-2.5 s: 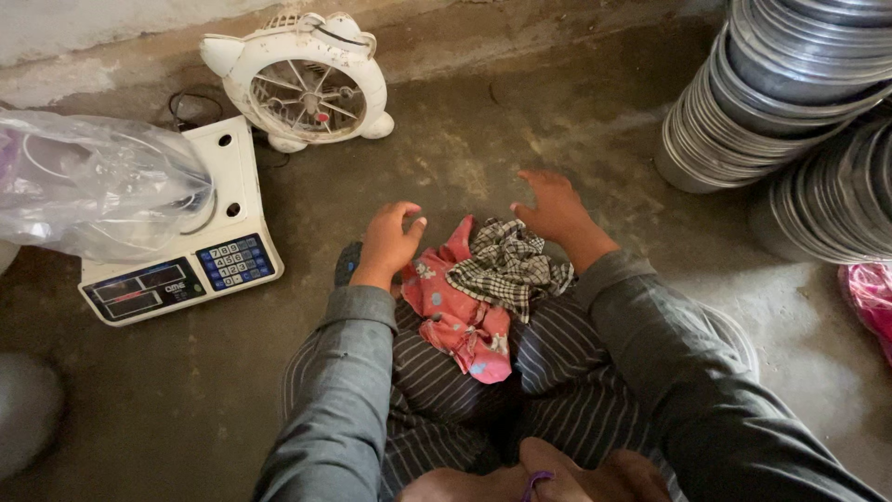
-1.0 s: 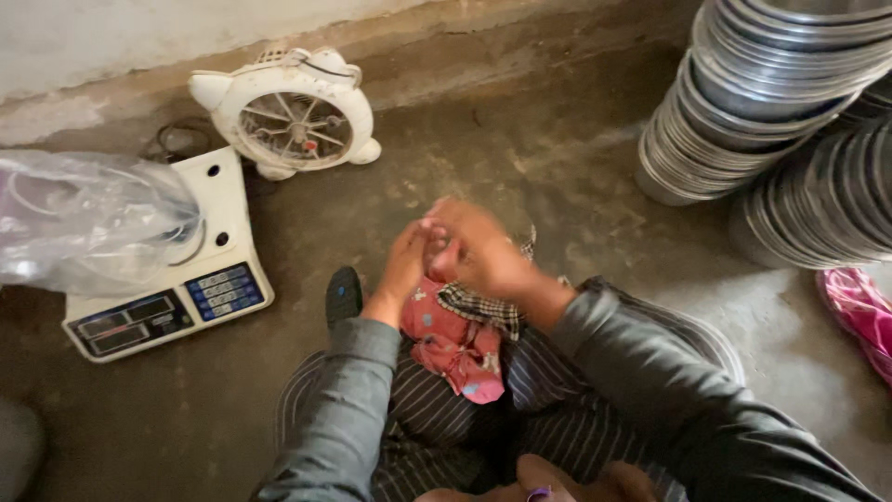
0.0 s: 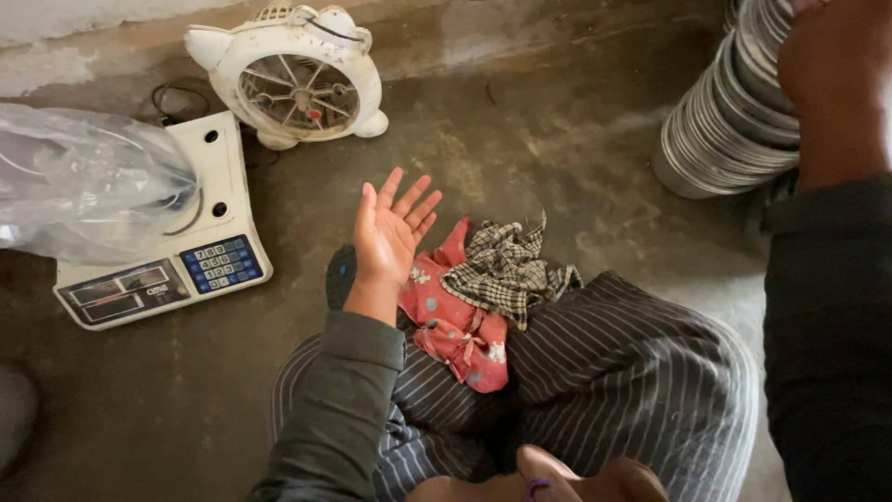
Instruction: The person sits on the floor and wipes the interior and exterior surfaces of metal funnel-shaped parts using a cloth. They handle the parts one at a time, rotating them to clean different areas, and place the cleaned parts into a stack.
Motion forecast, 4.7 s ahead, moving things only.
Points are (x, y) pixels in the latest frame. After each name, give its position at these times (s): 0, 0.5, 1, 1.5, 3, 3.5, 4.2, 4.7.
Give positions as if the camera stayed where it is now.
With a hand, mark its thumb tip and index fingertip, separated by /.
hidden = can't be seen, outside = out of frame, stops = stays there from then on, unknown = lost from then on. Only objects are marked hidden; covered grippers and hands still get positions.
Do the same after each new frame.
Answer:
aluminium tube cake pan: hidden (661, 27) (438, 191) (444, 192) (789, 320) stops
aluminium tube cake pan: hidden hidden hidden hidden hidden (745, 16) (514, 120) (373, 148)
left hand: (365, 187)/(401, 168) (398, 189)/(430, 171) (339, 202)/(395, 168) (342, 201)/(394, 169) (392, 194)/(417, 180) (399, 192)/(424, 178) (377, 198)/(423, 169) (294, 197)/(327, 155)

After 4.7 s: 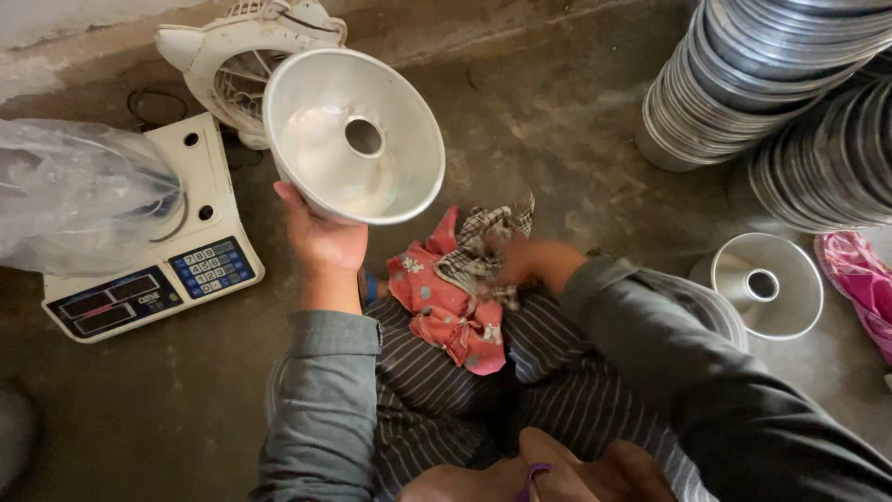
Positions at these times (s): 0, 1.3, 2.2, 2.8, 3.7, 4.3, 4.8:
aluminium tube cake pan: (355, 137) (433, 173) (498, 229) (507, 216) (496, 218) (428, 188) (430, 215)
black and white checkered cloth: (488, 248) (527, 142) hidden hidden (523, 278) (552, 192) (485, 229)
left hand: (279, 190)/(309, 146) (370, 193)/(393, 181) (482, 274)/(478, 240) (487, 262)/(483, 211) (464, 261)/(467, 222) (346, 205)/(388, 178) (390, 229)/(408, 215)
right hand: (483, 284)/(482, 235) (515, 194)/(513, 144) (459, 237)/(448, 219) (467, 225)/(458, 208) (471, 208)/(463, 195) (587, 128)/(566, 119) (437, 280)/(433, 287)

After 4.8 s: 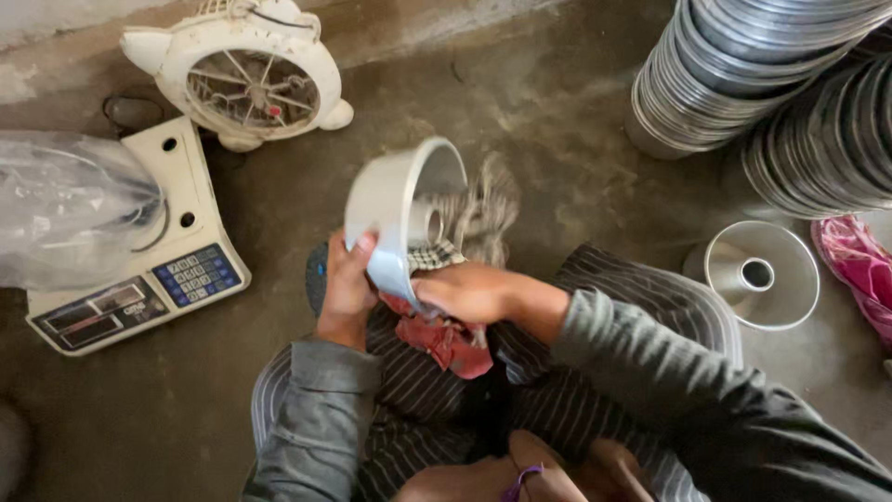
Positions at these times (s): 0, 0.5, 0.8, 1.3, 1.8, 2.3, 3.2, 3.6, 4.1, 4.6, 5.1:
aluminium tube cake pan: (406, 220) (402, 205) (429, 221) (423, 196) (405, 191) (584, 145) (581, 159) stops
short stack of nested tube pans: hidden hidden hidden hidden hidden hidden outside outside outside outside (381, 186)
black and white checkered cloth: (467, 230) (464, 283) (459, 316) (464, 275) (468, 261) (600, 184) (455, 284) stops
left hand: (365, 236)/(386, 219) (377, 213)/(393, 212) (376, 205)/(403, 206) (377, 213)/(399, 210) (357, 196)/(384, 188) (372, 199)/(391, 186) (467, 279)/(474, 249) (464, 269)/(462, 237) (467, 267)/(464, 233) (413, 212)/(398, 203) (327, 187)/(329, 187)
right hand: (414, 288)/(413, 293) (420, 288)/(417, 275) (428, 306)/(415, 279) (447, 286)/(435, 260) (452, 257)/(456, 239) (573, 192)/(577, 185) outside (805, 8)/outside (808, 8)/outside (651, 23)/(647, 11) (408, 238)/(405, 230)

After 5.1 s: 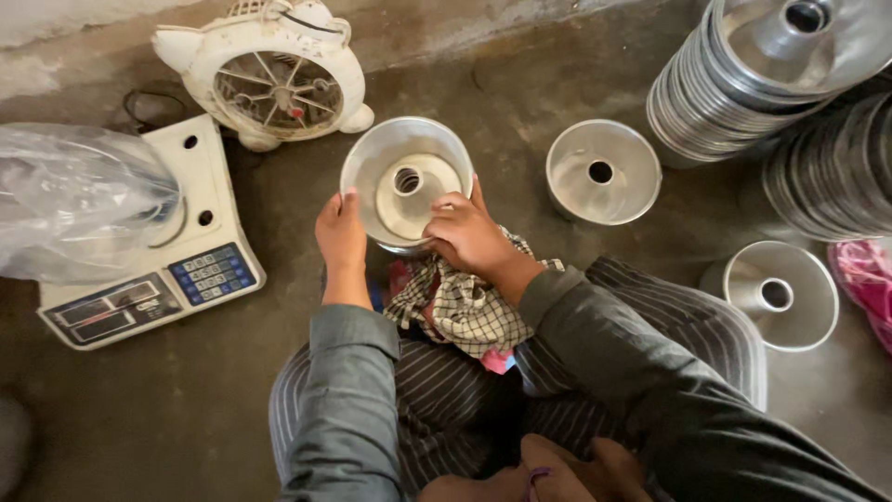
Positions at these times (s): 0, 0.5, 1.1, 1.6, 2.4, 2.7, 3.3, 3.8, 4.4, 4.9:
short stack of nested tube pans: (407, 192) (417, 189) (419, 186) (414, 194) (425, 190) (423, 192) (426, 187) (433, 186) (439, 186) (441, 186)
aluminium tube cake pan: (407, 181) (417, 178) (419, 175) (414, 184) (424, 181) (423, 182) (423, 181) (429, 180) stops
left hand: (351, 191)/(352, 191) (373, 205)/(356, 192) (375, 210)/(360, 196) (383, 225)/(344, 203) (367, 211)/(356, 183) (372, 213)/(355, 185) (378, 215)/(363, 183) (389, 217)/(380, 178) (392, 221)/(384, 183) (397, 221)/(382, 181)
right hand: (432, 246)/(431, 238) (470, 192)/(481, 166) (477, 193)/(485, 166) (456, 216)/(473, 206) (481, 197)/(489, 179) (477, 202)/(486, 186) (479, 201)/(491, 184) (485, 203)/(498, 185) stops

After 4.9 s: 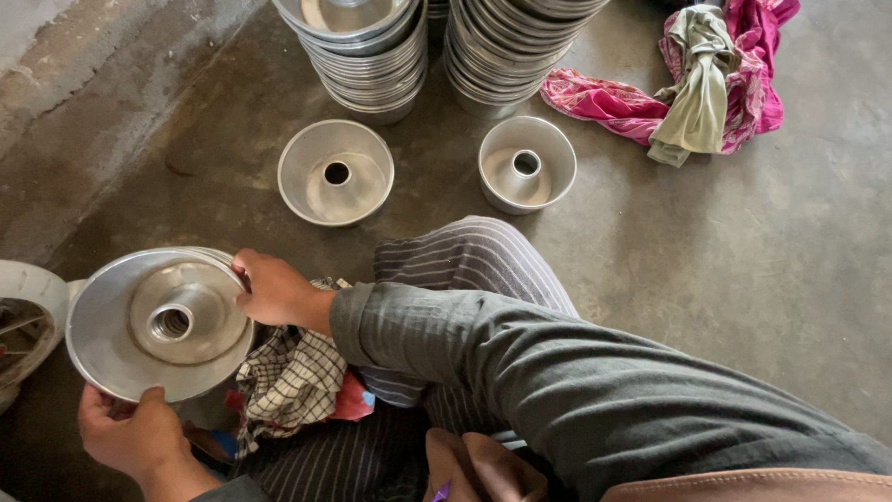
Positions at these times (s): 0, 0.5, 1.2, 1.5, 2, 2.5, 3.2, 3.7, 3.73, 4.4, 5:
short stack of nested tube pans: (171, 325) (171, 323) (168, 311) (170, 309) (172, 304) (172, 309) (168, 320) (164, 327) (165, 327) (164, 338) (173, 342)
aluminium tube cake pan: (162, 325) (161, 323) (158, 309) (159, 309) (161, 305) (163, 308) (159, 314) (156, 320) (158, 320) (157, 328) (167, 333)
left hand: (161, 387)/(107, 370) (168, 383)/(107, 367) (172, 376)/(125, 360) (177, 377)/(133, 363) (185, 371)/(121, 367) (181, 372)/(120, 370) (168, 378)/(101, 383) (161, 384)/(88, 397) (162, 386)/(90, 397) (173, 395)/(99, 411) (176, 401)/(111, 411)
right hand: (237, 299)/(238, 269) (235, 299)/(237, 272) (231, 297)/(240, 268) (231, 297)/(239, 267) (229, 297)/(241, 265) (233, 301)/(242, 272) (233, 299)/(241, 278) (234, 300)/(236, 282) (234, 301)/(235, 282) (234, 307)/(230, 287) (247, 296)/(230, 287)

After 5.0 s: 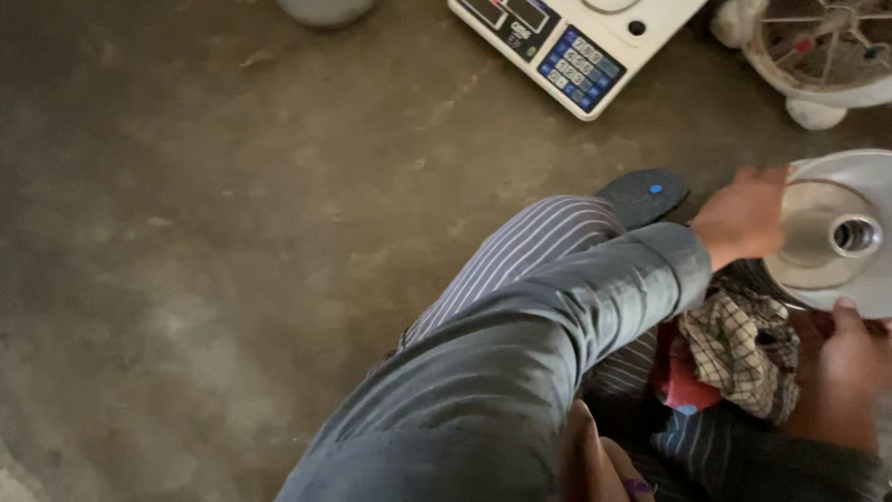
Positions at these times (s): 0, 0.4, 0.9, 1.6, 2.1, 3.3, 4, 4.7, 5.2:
short stack of nested tube pans: (843, 240) (803, 244) (795, 242) (844, 262) (872, 264) outside outside outside hidden
aluminium tube cake pan: (853, 234) (808, 236) (801, 235) (858, 257) (883, 259) outside outside outside outside
black and white checkered cloth: (742, 349) (742, 349) (742, 349) (742, 349) (742, 349) (742, 349) (742, 349) outside outside
left hand: (771, 228)/(782, 170) (769, 227)/(784, 163) (771, 228)/(779, 162) (781, 214)/(787, 196) (808, 217)/(822, 188) (875, 170)/(881, 179) outside (863, 91)/(889, 105) outside
right hand: (847, 309)/(857, 291) (824, 320)/(827, 306) (809, 319)/(817, 306) (891, 317)/outside outside outside outside outside outside

